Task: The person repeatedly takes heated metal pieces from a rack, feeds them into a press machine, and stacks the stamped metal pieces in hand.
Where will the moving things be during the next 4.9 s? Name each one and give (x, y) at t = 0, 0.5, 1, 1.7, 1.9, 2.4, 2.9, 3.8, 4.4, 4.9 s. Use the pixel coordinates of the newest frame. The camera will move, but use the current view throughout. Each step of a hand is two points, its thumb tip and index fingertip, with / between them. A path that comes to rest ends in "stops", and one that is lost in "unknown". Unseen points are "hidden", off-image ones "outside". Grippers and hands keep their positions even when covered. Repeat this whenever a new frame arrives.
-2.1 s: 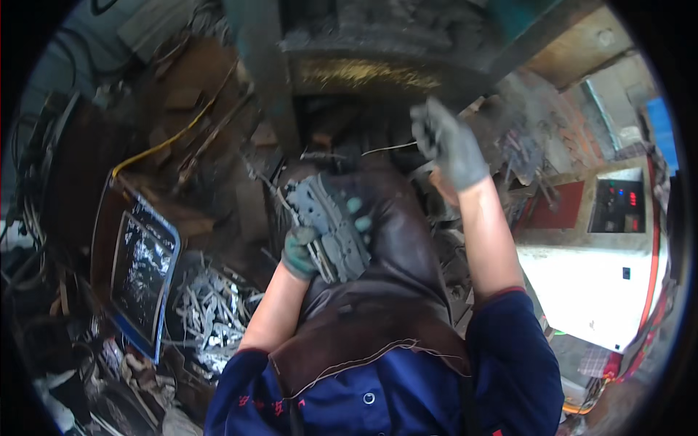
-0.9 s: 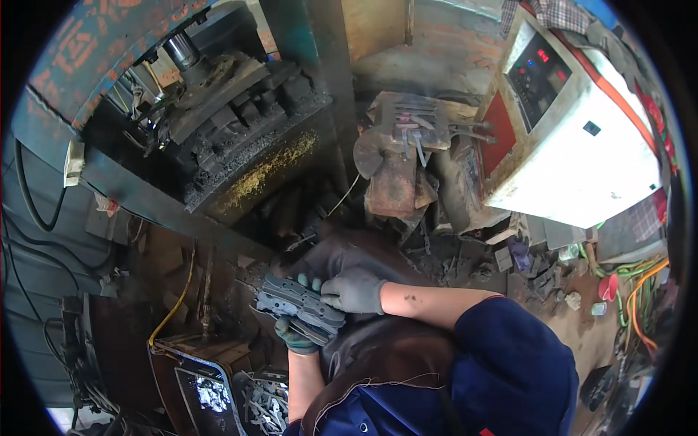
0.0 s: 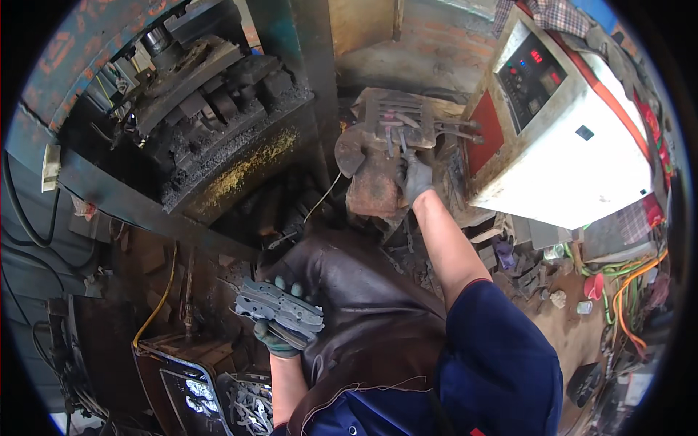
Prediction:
flat metal blank: hidden hidden (288, 304) (415, 155) (416, 156) hidden hidden hidden hidden hidden
flat metal blank: hidden hidden hidden hidden hidden hidden hidden (386, 151) (210, 110) hidden
right hand: (408, 150)/(402, 156) (298, 294)/(314, 286) (308, 304)/(322, 300) (430, 179)/(428, 178) (431, 179)/(427, 181) (392, 160)/(387, 166) (216, 143)/(223, 146) (395, 169)/(392, 166) (217, 115)/(218, 120) (285, 278)/(300, 266)

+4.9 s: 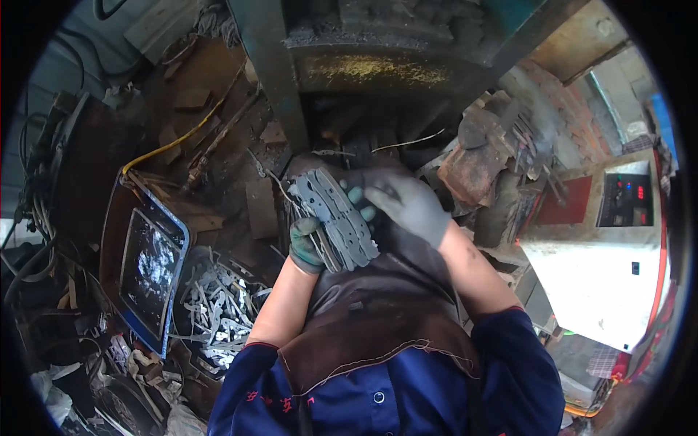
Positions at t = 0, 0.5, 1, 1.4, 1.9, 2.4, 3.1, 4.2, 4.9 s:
flat metal blank: hidden hidden hidden (406, 6) (142, 174) hidden hidden hidden hidden
flat metal blank: hidden (448, 124) (502, 153) hidden hidden hidden hidden hidden hidden
flat metal blank: hidden hidden hidden hidden hidden (510, 156) outside hidden hidden
flat metal blank: hidden hidden hidden hidden hidden hidden hidden (344, 218) (512, 177)
left hand: (314, 224)/(346, 183) (318, 233)/(355, 195) (325, 229)/(359, 194) (323, 229)/(359, 194) (317, 236)/(359, 204) (325, 232)/(356, 194) (320, 229)/(355, 191) (319, 223)/(349, 183) (313, 221)/(343, 183)
right hand: (367, 194)/(381, 192) (482, 171)/(472, 170) (505, 157)/(498, 152) (413, 24)/(400, 35) (315, 136)/(303, 81) (514, 177)/(501, 178) (410, 6)/(400, 14) (362, 238)/(381, 238) (511, 195)/(508, 193)

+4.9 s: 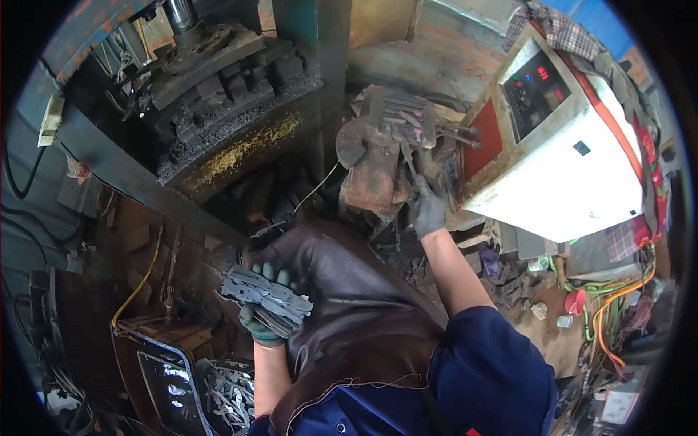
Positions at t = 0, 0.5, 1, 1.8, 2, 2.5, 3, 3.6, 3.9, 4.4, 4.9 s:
flat metal blank: (408, 158) (401, 141) hidden hidden hidden hidden hidden hidden hidden hidden hidden
flat metal blank: hidden hidden hidden (421, 134) (420, 139) (228, 92) (211, 98) hidden hidden hidden (213, 91)
flat metal blank: hidden hidden hidden hidden hidden hidden hidden (275, 280) (339, 155) (405, 142) hidden
left hand: (248, 308)/(258, 265) (247, 309)/(257, 265) (248, 308)/(263, 263) (244, 308)/(251, 267) (251, 311)/(257, 268) (252, 309)/(258, 266) (251, 309)/(257, 266) (257, 310)/(283, 268) (254, 317)/(264, 271) (257, 313)/(266, 267) (259, 311)/(272, 265)
right hand: (417, 174)/(415, 174) (405, 148)/(399, 154) (233, 127)/(234, 126) (429, 161)/(416, 164) (424, 158)/(417, 160) (259, 110)/(257, 116) (242, 103)/(240, 118) (247, 261)/(263, 252) (377, 181)/(371, 184) (425, 152)/(416, 155) (229, 94)/(228, 109)

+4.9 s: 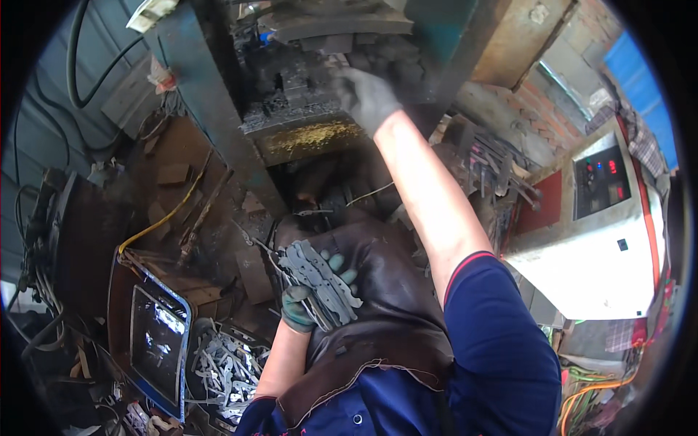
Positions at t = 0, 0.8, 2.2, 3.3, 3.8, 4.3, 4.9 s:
flat metal blank: hidden (481, 175) (342, 67) stops
flat metal blank: hidden hidden hidden (338, 256) (462, 175) (464, 174) hidden
right hand: (351, 72)/(344, 86) (470, 172)/(465, 176) (344, 255)/(355, 251) (353, 277)/(353, 275) (458, 193)/(454, 191) (467, 182)/(462, 182) (379, 90)/(370, 102)

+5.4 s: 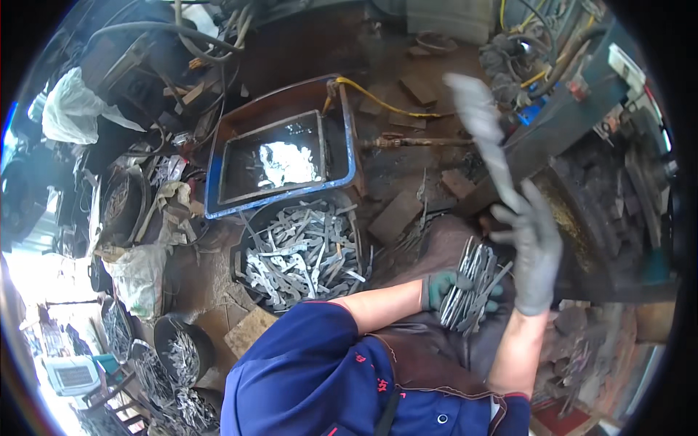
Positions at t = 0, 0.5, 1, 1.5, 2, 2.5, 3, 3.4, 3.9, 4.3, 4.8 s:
stack of flat metal blanks: (471, 287) (478, 285) (481, 294) (481, 292) (476, 288) (478, 295) (482, 300) (479, 297) (483, 295) (476, 292) (479, 297)
flat metal blank: hidden hidden (587, 343) (622, 206) hidden hidden hidden (620, 214) (555, 160) hidden hidden
flat metal blank: hidden hidden hidden hidden hidden (570, 312) (561, 365) hidden hidden hidden hidden
left hand: (473, 283)/(501, 293) (471, 277)/(498, 277) (474, 286)/(499, 293) (475, 286)/(500, 294) (471, 285)/(498, 292) (473, 289)/(500, 285) (478, 292)/(503, 289) (474, 291)/(501, 288) (483, 291)/(507, 296) (472, 285)/(499, 280) (474, 289)/(500, 285)
right hand: (537, 219)/(537, 197) (556, 360)/(553, 356) (565, 359)/(567, 355) (618, 216)/(613, 215) (544, 277)/(531, 284) (557, 362)/(555, 353) (553, 372)/(552, 364) (608, 267)/(596, 266) (560, 239)/(556, 218) (545, 360)/(545, 354) (557, 374)/(565, 368)

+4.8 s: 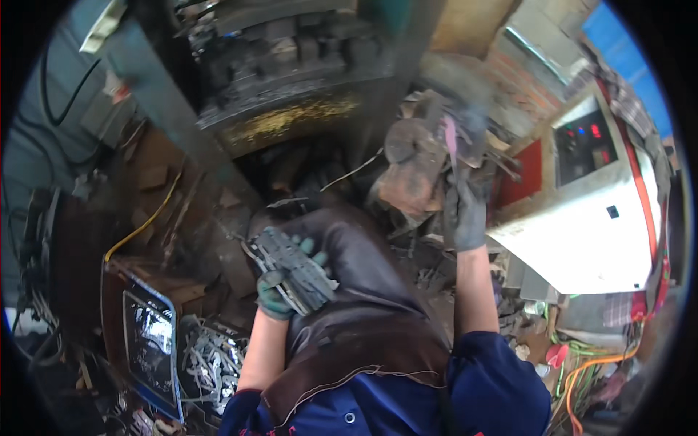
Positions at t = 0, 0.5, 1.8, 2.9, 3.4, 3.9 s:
stack of flat metal blanks: (293, 270) (289, 271) (284, 275) (290, 267) (279, 273) (280, 274)
flat metal blank: (450, 142) (284, 44) hidden hidden (263, 103) hidden
left hand: (278, 277)/(296, 237) (278, 278)/(297, 240) (268, 280)/(284, 235) (272, 276)/(288, 234) (267, 278)/(288, 235) (263, 281)/(280, 239)
right hand: (450, 178)/(448, 166) (292, 52)/(288, 62) (326, 268)/(332, 264) (403, 126)/(397, 130) (279, 153)/(274, 153) (416, 157)/(410, 157)

